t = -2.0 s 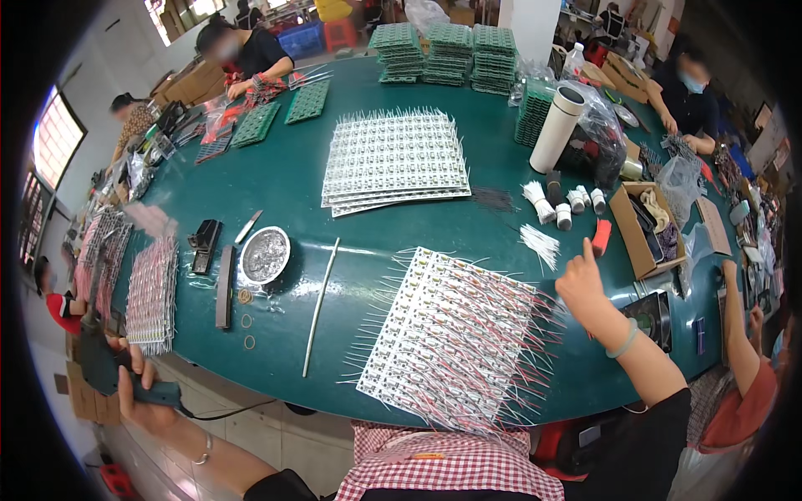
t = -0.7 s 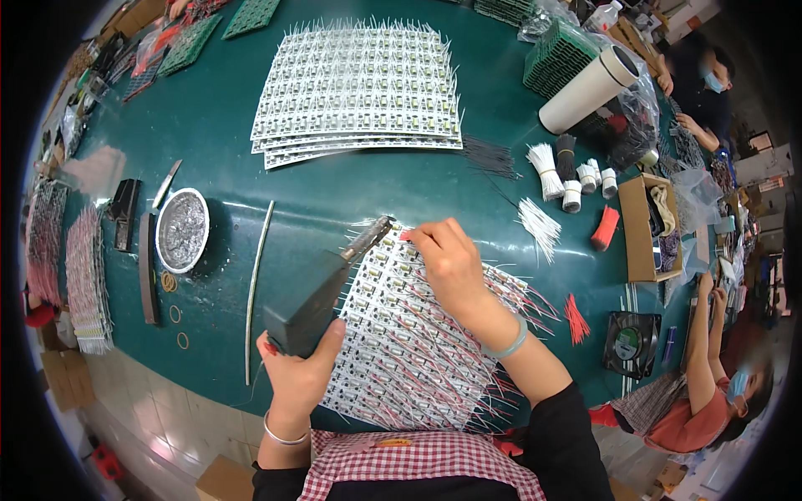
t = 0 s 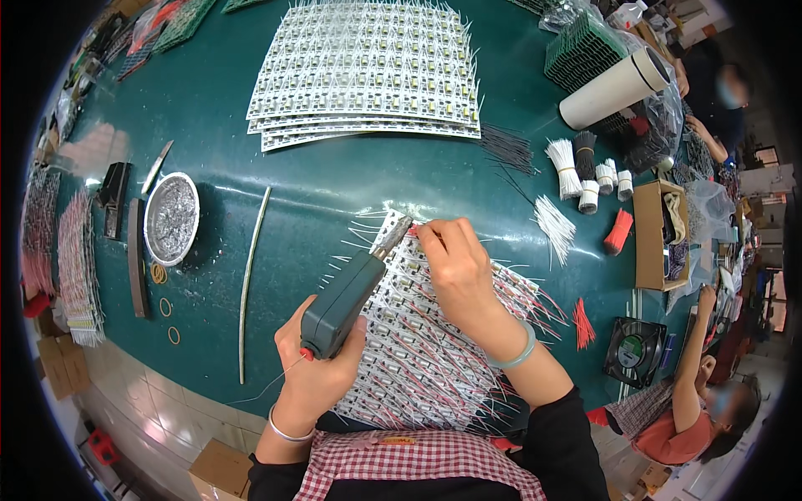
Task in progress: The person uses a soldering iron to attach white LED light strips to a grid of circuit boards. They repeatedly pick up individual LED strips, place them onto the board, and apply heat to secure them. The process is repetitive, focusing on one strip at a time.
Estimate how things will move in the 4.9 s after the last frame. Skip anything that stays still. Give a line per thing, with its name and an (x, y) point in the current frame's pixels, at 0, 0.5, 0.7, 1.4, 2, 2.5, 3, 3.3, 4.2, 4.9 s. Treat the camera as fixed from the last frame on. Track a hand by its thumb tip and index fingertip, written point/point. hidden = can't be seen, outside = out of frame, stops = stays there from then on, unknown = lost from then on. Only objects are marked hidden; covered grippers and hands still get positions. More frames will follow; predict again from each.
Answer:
dark green soldering gun: (348, 293) (352, 293) (348, 296) (321, 309) (336, 313) (341, 313) (326, 318) (319, 327) (334, 332) (315, 339)
small bunch of red wires: (415, 232) (413, 233) (413, 231) (414, 242) (408, 248) (406, 249) (407, 248) (403, 264) (400, 266) (398, 274)
left hand: (359, 319)/(349, 313) (360, 319)/(351, 317) (358, 319)/(348, 314) (347, 339)/(329, 320) (347, 337)/(337, 325) (349, 337)/(341, 330) (343, 343)/(332, 329) (337, 352)/(326, 336) (341, 352)/(334, 344) (332, 362)/(320, 347)
right hand: (432, 251)/(425, 231) (430, 250)/(426, 231) (430, 249)/(426, 231) (433, 261)/(425, 238) (424, 265)/(418, 243) (424, 266)/(417, 244) (424, 265)/(418, 245) (421, 279)/(415, 261) (417, 283)/(410, 263) (415, 286)/(409, 269)

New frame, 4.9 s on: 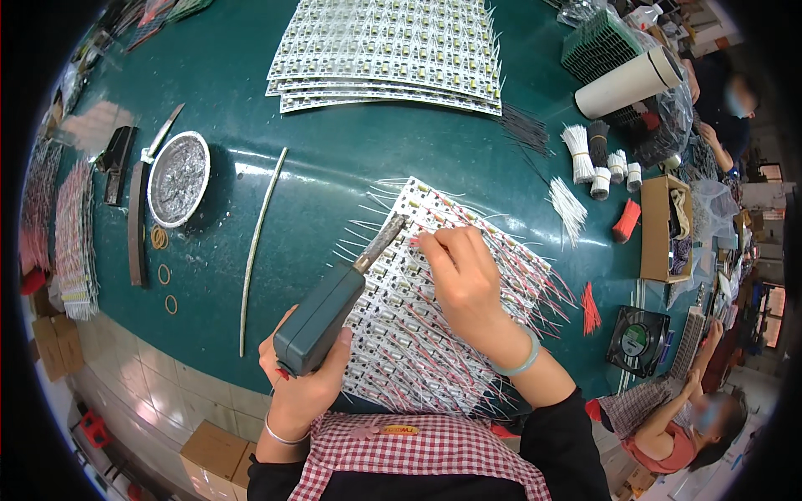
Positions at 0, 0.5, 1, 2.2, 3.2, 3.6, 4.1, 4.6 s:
dark green soldering gun: (326, 307) (331, 318) (334, 318) (308, 319) (321, 331) (322, 332) (327, 330) (309, 337)
small bunch of red wires: (415, 243) (408, 249) (410, 247) (464, 291) (398, 263) stops
left hand: (342, 332)/(331, 316) (341, 339)/(335, 326) (342, 338)/(336, 330) (327, 344)/(312, 332) (329, 353)/(322, 340) (330, 352)/(322, 340) (330, 349)/(323, 344) (323, 358)/(314, 342)
right hand: (432, 257)/(427, 238) (426, 267)/(419, 246) (422, 265)/(418, 246) (489, 309)/(477, 286) (417, 281)/(409, 261) stops

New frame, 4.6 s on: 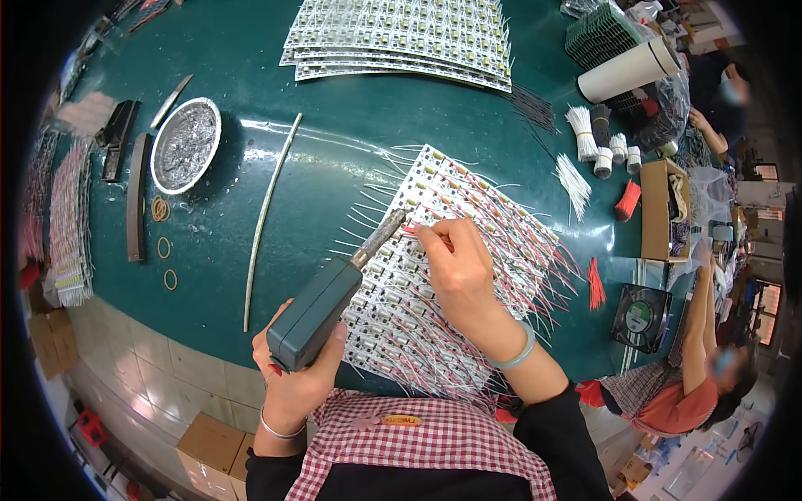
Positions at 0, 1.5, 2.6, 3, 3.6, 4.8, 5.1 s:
dark green soldering gun: (322, 304) (226, 312) (331, 314) (321, 315) (332, 313) (315, 331) (319, 332)
small bunch of red wires: (411, 230) (418, 244) (407, 245) (404, 245) (407, 245) (399, 261) (400, 263)
left hand: (336, 327)/(327, 310) (265, 328)/(237, 304) (338, 332)/(330, 328) (331, 334)/(323, 324) (337, 333)/(327, 331) (328, 351)/(316, 338) (331, 350)/(321, 341)
right hand: (430, 249)/(425, 228) (437, 259)/(431, 240) (425, 262)/(416, 243) (426, 261)/(416, 245) (427, 262)/(416, 243) (419, 280)/(408, 259) (419, 281)/(408, 258)

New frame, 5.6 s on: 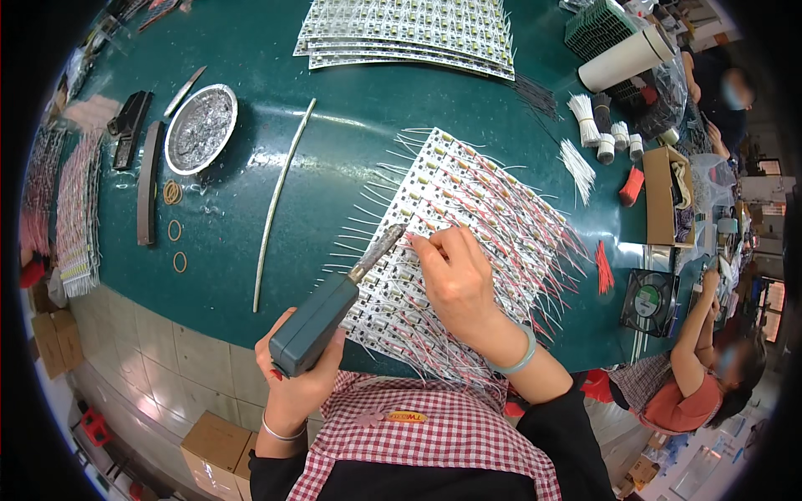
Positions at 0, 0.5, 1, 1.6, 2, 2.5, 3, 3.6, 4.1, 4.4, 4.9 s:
dark green soldering gun: (321, 313) (315, 319) (319, 329) (315, 330) (307, 332) (306, 339) (312, 343) (312, 343) (309, 344) (317, 341) (302, 343)
small bunch of red wires: (411, 240) (408, 249) (404, 258) (402, 259) (402, 258) (396, 272) stops
left hand: (337, 330)/(327, 319) (333, 338)/(319, 323) (333, 345)/(324, 333) (328, 348)/(320, 337) (328, 352)/(316, 337) (328, 361)/(310, 349) (327, 360)/(314, 347) (326, 360)/(314, 350) (321, 359)/(310, 348) (328, 357)/(318, 347) (322, 362)/(307, 352)
right hand: (429, 258)/(419, 236) (425, 265)/(420, 246) (422, 275)/(412, 257) (420, 276)/(412, 258) (419, 273)/(412, 257) (411, 286)/(405, 272) stops

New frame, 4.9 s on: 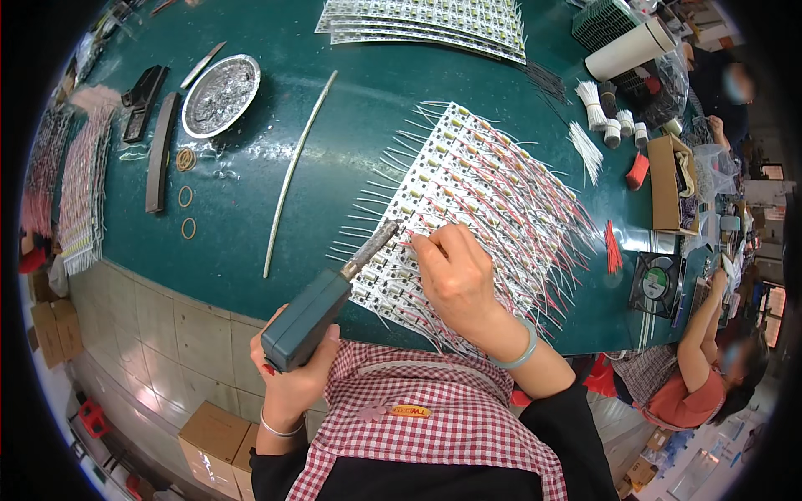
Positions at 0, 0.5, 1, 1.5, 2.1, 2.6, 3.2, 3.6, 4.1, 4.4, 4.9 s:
dark green soldering gun: (313, 311) (150, 229) (310, 329) (322, 324) (297, 324) (290, 326) (309, 336) (315, 336) (304, 339) (309, 339) (317, 337)
small bunch of red wires: (411, 240) (413, 242) (406, 255) (404, 255) (405, 254) (412, 254) (398, 265) stops
left hand: (333, 331)/(318, 320) (180, 242)/(166, 232) (328, 348)/(315, 333) (333, 342)/(323, 334) (317, 342)/(305, 324) (314, 347)/(298, 323) (324, 356)/(312, 339) (326, 352)/(316, 343) (321, 356)/(310, 342) (323, 355)/(313, 340) (325, 351)/(317, 342)
right hand: (423, 253)/(418, 239) (429, 252)/(424, 241) (420, 262)/(414, 254) (418, 262)/(415, 255) (419, 263)/(414, 254) (429, 276)/(417, 250) (415, 278)/(404, 270) stops

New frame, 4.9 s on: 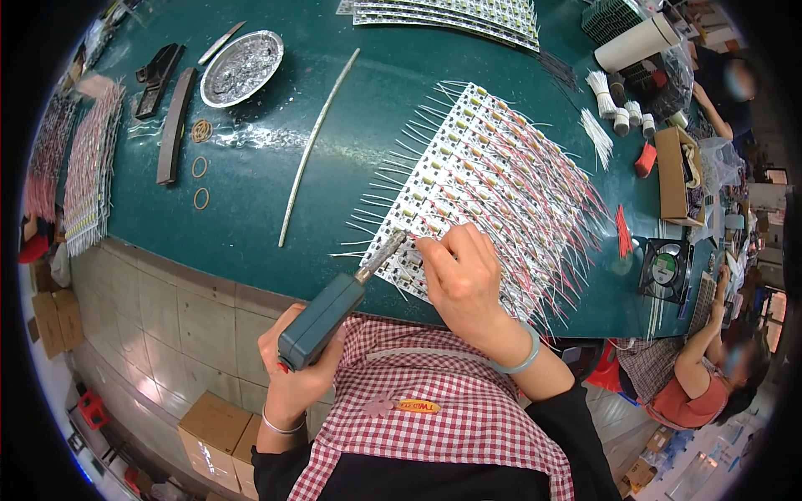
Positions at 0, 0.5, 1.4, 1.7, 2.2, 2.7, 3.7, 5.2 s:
dark green soldering gun: (330, 312) (320, 316) (317, 330) (318, 331) (291, 330) (271, 309) (282, 339) (302, 348)
small bunch of red wires: (417, 238) (417, 239) (408, 253) (410, 253) hidden hidden hidden hidden
single red wire: hidden hidden hidden hidden hidden (618, 228) (410, 275) (399, 261)
left hand: (338, 327)/(330, 316) (335, 336)/(326, 319) (330, 348)/(322, 334) (331, 349)/(323, 336) (316, 347)/(296, 329) (298, 327)/(284, 301) (314, 358)/(295, 335) (325, 364)/(312, 351)
right hand: (430, 252)/(423, 244) (430, 251)/(423, 243) (420, 265)/(414, 257) (422, 265)/(415, 259) (424, 271)/(422, 266) (619, 236)/(622, 234) (420, 277)/(424, 276) (413, 264)/(417, 265)

